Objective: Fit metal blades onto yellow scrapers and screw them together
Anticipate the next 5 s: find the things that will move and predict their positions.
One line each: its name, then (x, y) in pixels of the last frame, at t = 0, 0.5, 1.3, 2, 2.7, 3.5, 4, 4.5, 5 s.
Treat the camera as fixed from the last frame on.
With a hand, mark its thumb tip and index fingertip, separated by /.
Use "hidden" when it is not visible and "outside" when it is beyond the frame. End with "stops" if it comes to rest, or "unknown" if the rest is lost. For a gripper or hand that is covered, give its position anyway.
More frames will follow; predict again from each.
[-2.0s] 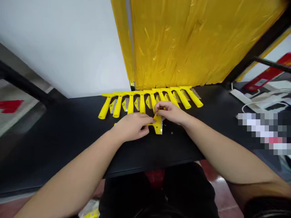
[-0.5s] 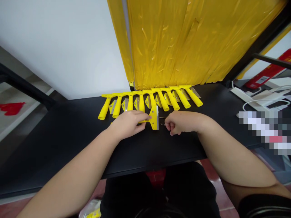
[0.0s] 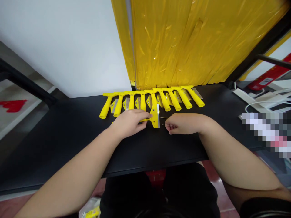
yellow scraper with blade: (144, 120) (144, 118) (146, 117) (147, 119) (133, 119) (135, 119) (138, 122) (139, 121) (135, 121)
small screwdriver: (167, 119) (167, 119) (167, 119) (167, 119) (167, 119) (167, 119) (167, 119) (167, 119) (176, 120)
small metal nut: (170, 132) (158, 117) hidden hidden hidden hidden hidden hidden hidden
left hand: (145, 120)/(151, 119) (146, 118)/(151, 115) (147, 118)/(151, 115) (148, 120)/(154, 118) (146, 117)/(154, 114) (144, 108)/(139, 103) (148, 110)/(142, 105) (148, 111)/(143, 106) (144, 109)/(138, 103)
right hand: (171, 133)/(172, 134) (159, 119)/(159, 120) (153, 119)/(157, 108) (153, 115)/(157, 111) (159, 107)/(161, 111) (161, 111)/(162, 112) (157, 108)/(156, 109) (154, 110)/(161, 105) (180, 123)/(179, 118)

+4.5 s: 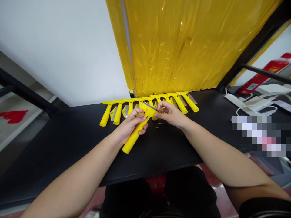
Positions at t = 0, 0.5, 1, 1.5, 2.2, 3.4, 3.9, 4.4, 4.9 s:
yellow scraper with blade: (138, 128) (135, 128) (132, 126) stops
small screwdriver: (168, 124) (174, 125) (164, 112) (162, 113) (159, 109) stops
left hand: (147, 118)/(141, 114) (142, 116)/(137, 111) (139, 113)/(133, 108) (139, 113)/(133, 109) stops
right hand: (153, 117)/(158, 111) (178, 128)/(176, 123) (164, 115)/(165, 115) (163, 116)/(164, 115) (158, 111)/(160, 108) (158, 112)/(159, 109) (160, 109)/(162, 109) (161, 105)/(164, 113) (159, 108)/(160, 111)

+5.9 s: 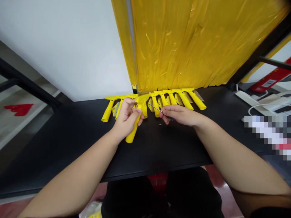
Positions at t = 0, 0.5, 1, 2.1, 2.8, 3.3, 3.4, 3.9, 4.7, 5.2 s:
yellow scraper with blade: (136, 121) (131, 120) (139, 132) (140, 134) (135, 123) stops
small screwdriver: (162, 112) (162, 125) (166, 108) (165, 113) (164, 104) (162, 106) (162, 106) (162, 105) (162, 104) (162, 107)
left hand: (142, 110)/(134, 105) (137, 107)/(133, 101) (150, 122)/(150, 116) (155, 124)/(154, 118) (144, 109)/(139, 104) (145, 110)/(140, 105) (145, 110)/(140, 105) (145, 111)/(142, 106) (141, 109)/(139, 105) (143, 110)/(140, 105)
right hand: (161, 112)/(161, 118) (164, 126)/(163, 129) (161, 113)/(164, 112) (157, 117)/(160, 116) (163, 109)/(166, 108) (161, 109)/(163, 109) (161, 109)/(162, 109) (161, 105)/(163, 111) (160, 105)/(164, 107) (161, 103)/(165, 111)

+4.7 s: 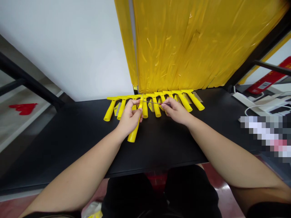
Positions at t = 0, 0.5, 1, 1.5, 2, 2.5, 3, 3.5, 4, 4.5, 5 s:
yellow scraper with blade: (136, 121) (137, 122) (136, 121) (137, 121) (133, 117) (129, 115) (141, 117) (203, 74) (208, 94) (206, 96) (204, 95)
small screwdriver: (161, 104) (162, 107) (160, 105) (160, 105) (160, 107) (154, 121) (153, 130) stops
left hand: (142, 109)/(140, 105) (143, 110)/(141, 105) (141, 109)/(139, 105) (143, 110)/(140, 105) (141, 109)/(140, 104) (135, 102)/(129, 102) (140, 101)/(136, 105) (150, 117)/(146, 109) (149, 118)/(148, 114) (149, 120)/(149, 119) (150, 120)/(149, 119)
right hand: (160, 105)/(163, 108) (161, 104)/(164, 111) (159, 107)/(162, 107) (158, 108)/(161, 111) (158, 106)/(166, 113) (154, 124)/(157, 126) (147, 125)/(148, 119) (188, 92)/(187, 88) (202, 98)/(204, 96) (201, 99)/(202, 98) (192, 100)/(197, 99)

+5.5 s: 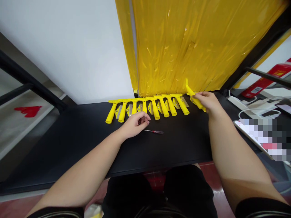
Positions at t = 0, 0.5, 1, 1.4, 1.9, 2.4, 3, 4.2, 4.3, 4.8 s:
yellow scraper handle: (196, 100) (150, 115) (147, 117) (146, 117) (143, 120) (142, 121) (143, 119) stops
yellow clamp plate: hidden hidden hidden hidden (192, 126) (158, 135) (163, 134) (161, 130) (160, 128) (166, 125)
metal blade: hidden hidden hidden hidden (193, 122) (157, 130) (157, 129) (166, 126) (166, 127) (169, 128)
left hand: (149, 122)/(149, 122) (150, 117)/(151, 118) (146, 113)/(145, 117) (146, 113)/(145, 118) (146, 111)/(144, 115) (145, 110)/(142, 114) (144, 112)/(142, 117) stops
right hand: (192, 97)/(194, 97) (155, 123)/(155, 118) (192, 102)/(191, 101) (193, 104)/(193, 105) (196, 130)/(192, 129) (165, 135)/(163, 137) (163, 132)/(160, 131) (168, 134)/(164, 132) (169, 132)/(164, 129) (171, 125)/(166, 121)

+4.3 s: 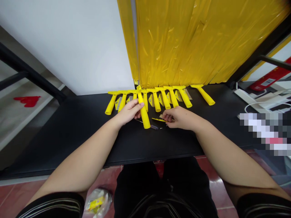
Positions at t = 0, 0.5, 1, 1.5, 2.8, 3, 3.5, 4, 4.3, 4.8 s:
yellow clamp plate: (160, 120) (166, 117) (176, 116) (185, 120) stops
right hand: (169, 124)/(164, 122) (171, 117)/(166, 114) (180, 116)/(177, 117) (185, 118)/(183, 117) (196, 94)/(198, 90) (197, 95)/(198, 93) (206, 118)/(205, 118) (189, 122)/(188, 123) (181, 111)/(180, 111) (203, 99)/(206, 94)

